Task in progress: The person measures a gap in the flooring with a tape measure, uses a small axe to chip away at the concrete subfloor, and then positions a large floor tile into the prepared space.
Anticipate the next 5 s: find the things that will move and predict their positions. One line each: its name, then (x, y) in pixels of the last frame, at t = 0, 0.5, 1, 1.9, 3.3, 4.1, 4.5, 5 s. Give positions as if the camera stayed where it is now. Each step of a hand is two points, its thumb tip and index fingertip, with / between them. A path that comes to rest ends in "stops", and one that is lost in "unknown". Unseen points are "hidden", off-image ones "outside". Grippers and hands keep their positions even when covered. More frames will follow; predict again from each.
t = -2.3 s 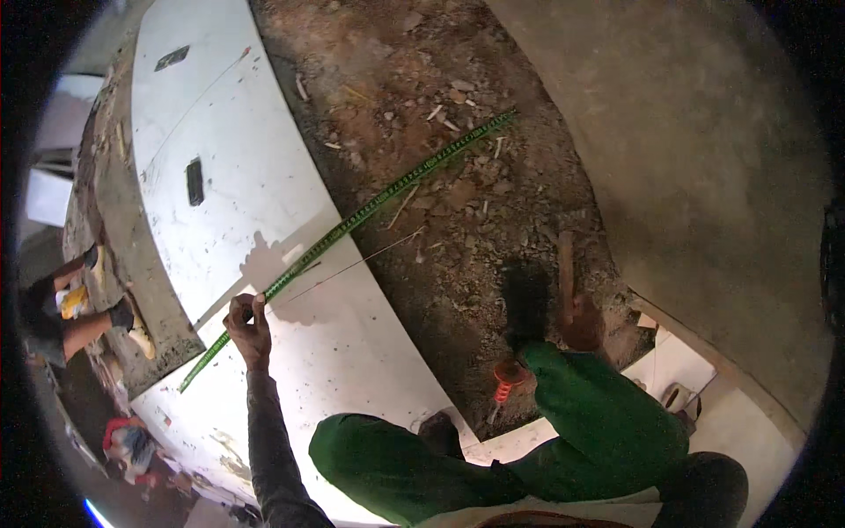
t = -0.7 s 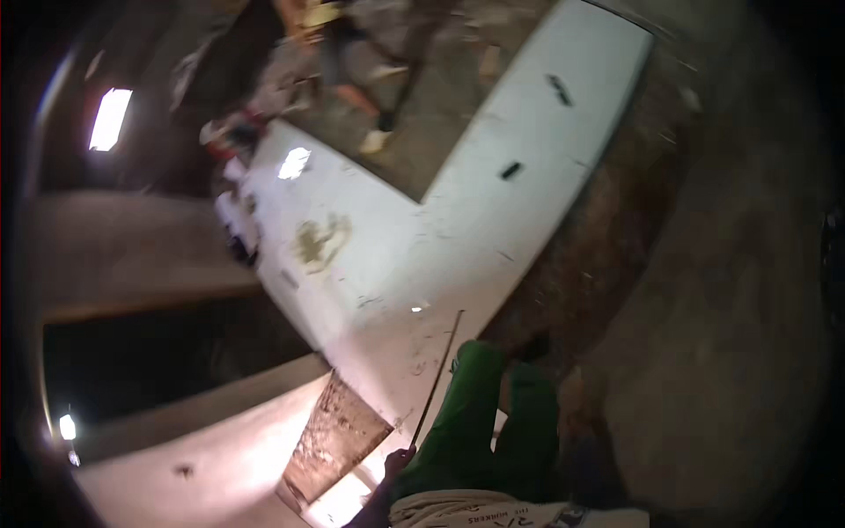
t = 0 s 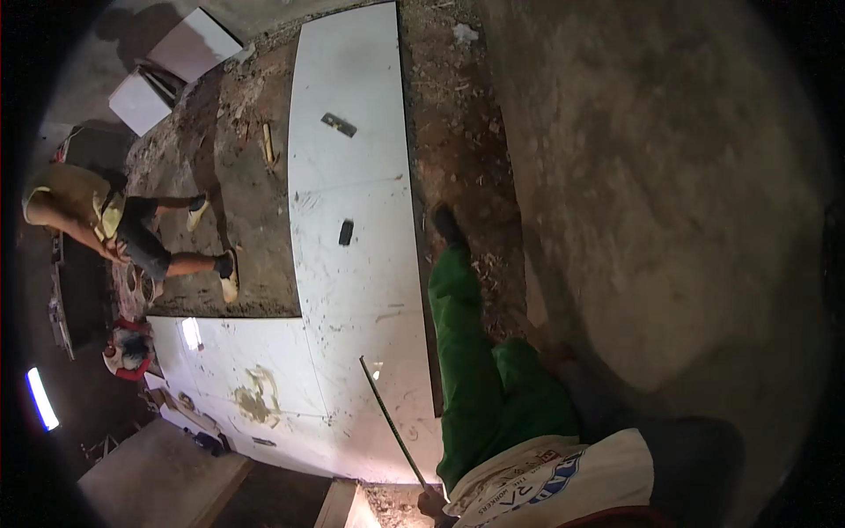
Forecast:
green measuring tape strip: (392, 425) (352, 281) (329, 137) (363, 35) (353, 66) stops
small axe with wooden handle: (536, 310) (524, 203) (536, 114) (489, 69) (477, 12) (436, 11) (412, 29) (408, 34)
left hand: (427, 484)/(432, 495) (381, 374)/(388, 391) (345, 220)/(349, 240) (368, 64)/(365, 71) (404, 41)/(381, 35) (415, 64)/(404, 52) (417, 68)/(409, 58) (418, 68)/(410, 59)
right hand: (538, 353)/(550, 352) (538, 228)/(548, 239) (541, 132)/(550, 147) (498, 73)/(512, 84) (468, 29)/(472, 33) (430, 7)/(429, 10) (409, 20)/(420, 22) (406, 28)/(419, 25)

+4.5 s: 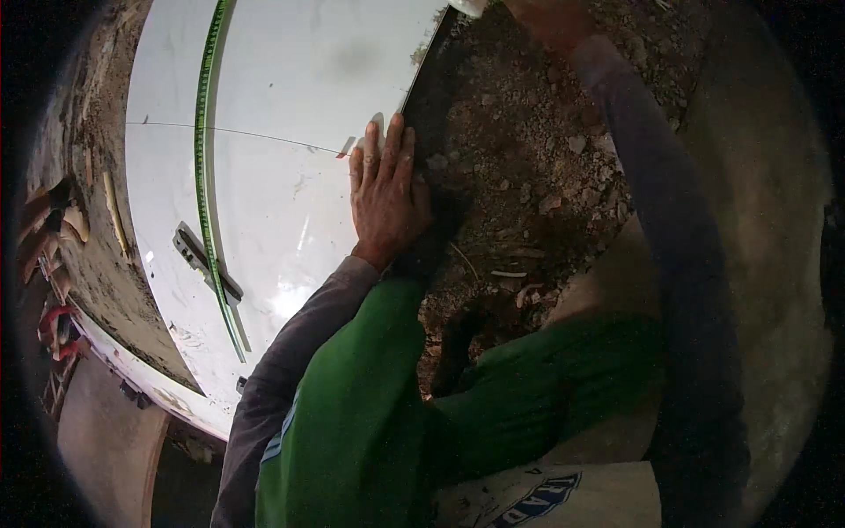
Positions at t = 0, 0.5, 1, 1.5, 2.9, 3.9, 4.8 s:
small axe with wooden handle: (486, 5) (463, 15) (446, 32) (439, 33) (452, 2) (447, 33) (546, 104)
right hand: outside outside/(517, 6) (440, 10)/(495, 22) (440, 8)/(469, 22) outside (424, 38)/(437, 32) (569, 46)/(544, 66)

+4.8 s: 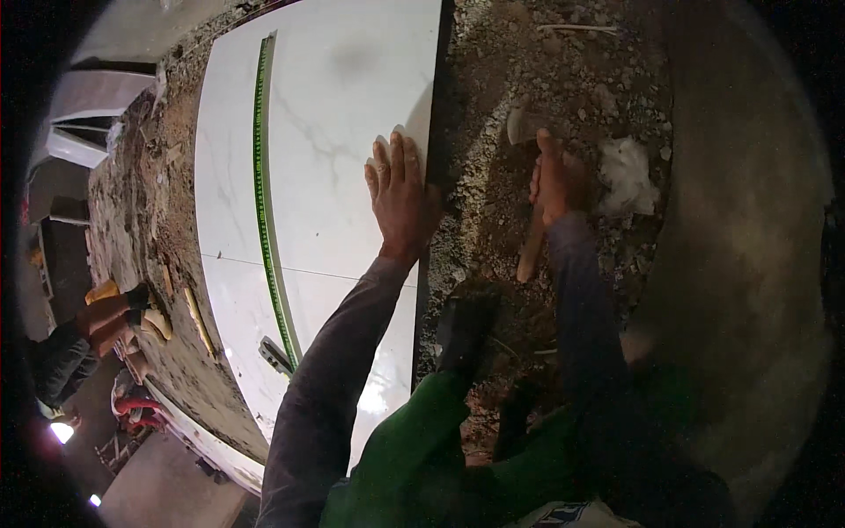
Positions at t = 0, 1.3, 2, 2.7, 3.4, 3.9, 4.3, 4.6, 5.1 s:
small axe with wooden handle: (540, 195) (558, 190) (558, 190) (558, 190) (558, 190) (562, 188) (579, 11) outside (673, 58)
left hand: (433, 179)/(409, 139) (394, 200)/(365, 164) (314, 192)/(281, 180) (284, 204)/(253, 201) (288, 198)/(255, 191) (288, 196)/(258, 192) (290, 196)/(260, 193) (283, 200)/(253, 198) (294, 198)/(264, 197)
right hand: (547, 128)/(537, 152) (371, 167)/(378, 160) (461, 139)/(465, 155) (387, 152)/(369, 162) (458, 115)/(460, 120) (529, 225)/(537, 233) (550, 69)/(559, 80) (431, 42)/(468, 5) (619, 65)/(632, 64)

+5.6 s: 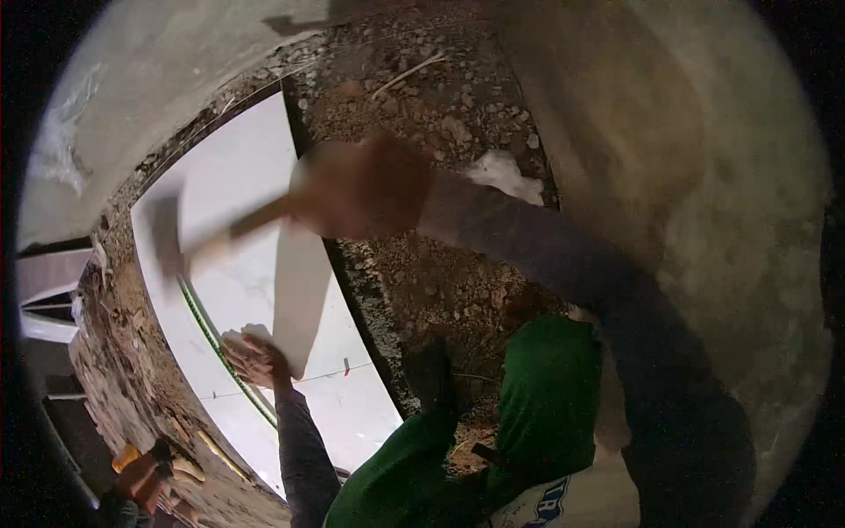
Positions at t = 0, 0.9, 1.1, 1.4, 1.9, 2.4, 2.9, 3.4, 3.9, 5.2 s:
small axe with wooden handle: (244, 224) (347, 93) (433, 88) (285, 175) (447, 156) (628, 192) (633, 240) hidden hidden hidden
crumpled white plastic bag: (504, 177) (504, 177) (504, 177) (504, 177) (504, 177) (522, 198) (118, 282) (130, 245) stops
left hand: (246, 335)/(223, 339) (254, 327)/(229, 331) (247, 334)/(224, 338) (244, 342)/(220, 345) (255, 322)/(227, 322) (511, 208)/(505, 180) (138, 342)/(123, 344) (263, 399)/(245, 397) (235, 378)/(210, 385) (263, 376)/(235, 379)
right hand: (303, 226)/(295, 192) (386, 125)/(391, 112) (418, 122)/(418, 115) (339, 210)/(350, 185) (477, 190)/(492, 186) (636, 267)/(613, 266) (644, 302)/(629, 298) (669, 286)/(657, 287) (675, 227)/(666, 215) (758, 239)/(740, 216)

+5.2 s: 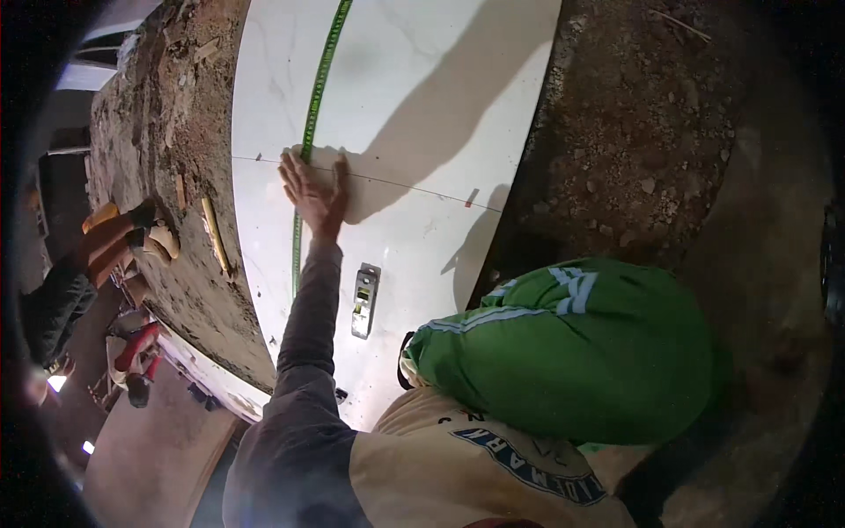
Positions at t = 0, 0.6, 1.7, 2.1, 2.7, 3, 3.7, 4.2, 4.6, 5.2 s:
small axe with wooden handle: hidden hidden (691, 123) (728, 134) (686, 133) (684, 114) (698, 106) (711, 107) (643, 105) (606, 104)
left hand: (331, 163)/(289, 154) (346, 173)/(303, 159) (466, 104)/(421, 55) (563, 67)/(550, 14) (541, 81)/(532, 54) (533, 64)/(525, 41) (491, 250)/(503, 211) (518, 179)/(527, 137) (512, 135)/(502, 93) (468, 103)/(452, 63)

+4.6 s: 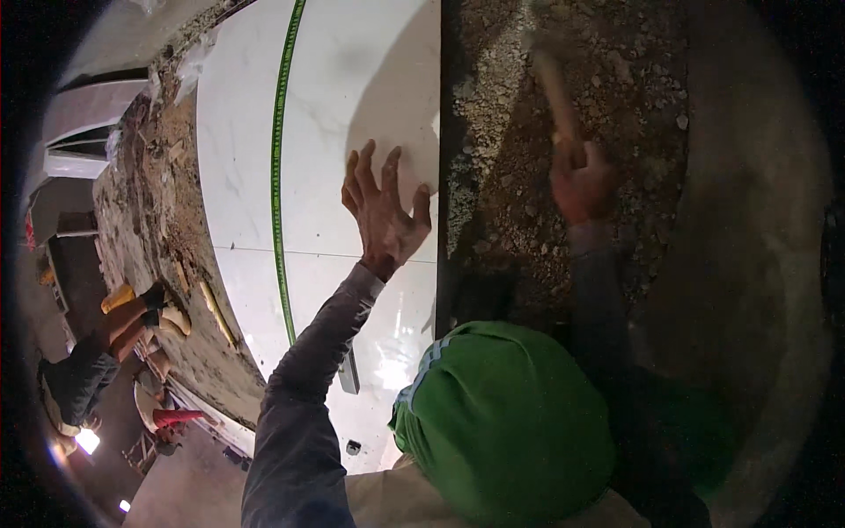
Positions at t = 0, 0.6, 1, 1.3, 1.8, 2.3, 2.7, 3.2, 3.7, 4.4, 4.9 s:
small axe with wooden handle: (558, 103) (527, 116) (551, 115) (599, 126) (695, 77) (679, 47) (681, 32) outside (479, 32) (607, 20) (505, 25)
left hand: (423, 186)/(400, 149) (374, 168)/(346, 137) (237, 305)/(228, 300) (256, 304)/(243, 299) (264, 305)/(252, 300) (261, 307)/(248, 303) (260, 307)/(245, 301) (251, 314)/(237, 307) (245, 319)/(234, 314) (261, 307)/(253, 307) (250, 320)/(237, 318)
right hand: (563, 136)/(566, 143) (535, 154)/(553, 154) (551, 149)/(564, 158) (589, 157)/(612, 185) (643, 85)/(661, 92) (641, 56)/(653, 70) (620, 45)/(634, 51) (610, 32)/(622, 41) (558, 66)/(570, 51) (617, 63)/(625, 66) (588, 51)/(601, 52)

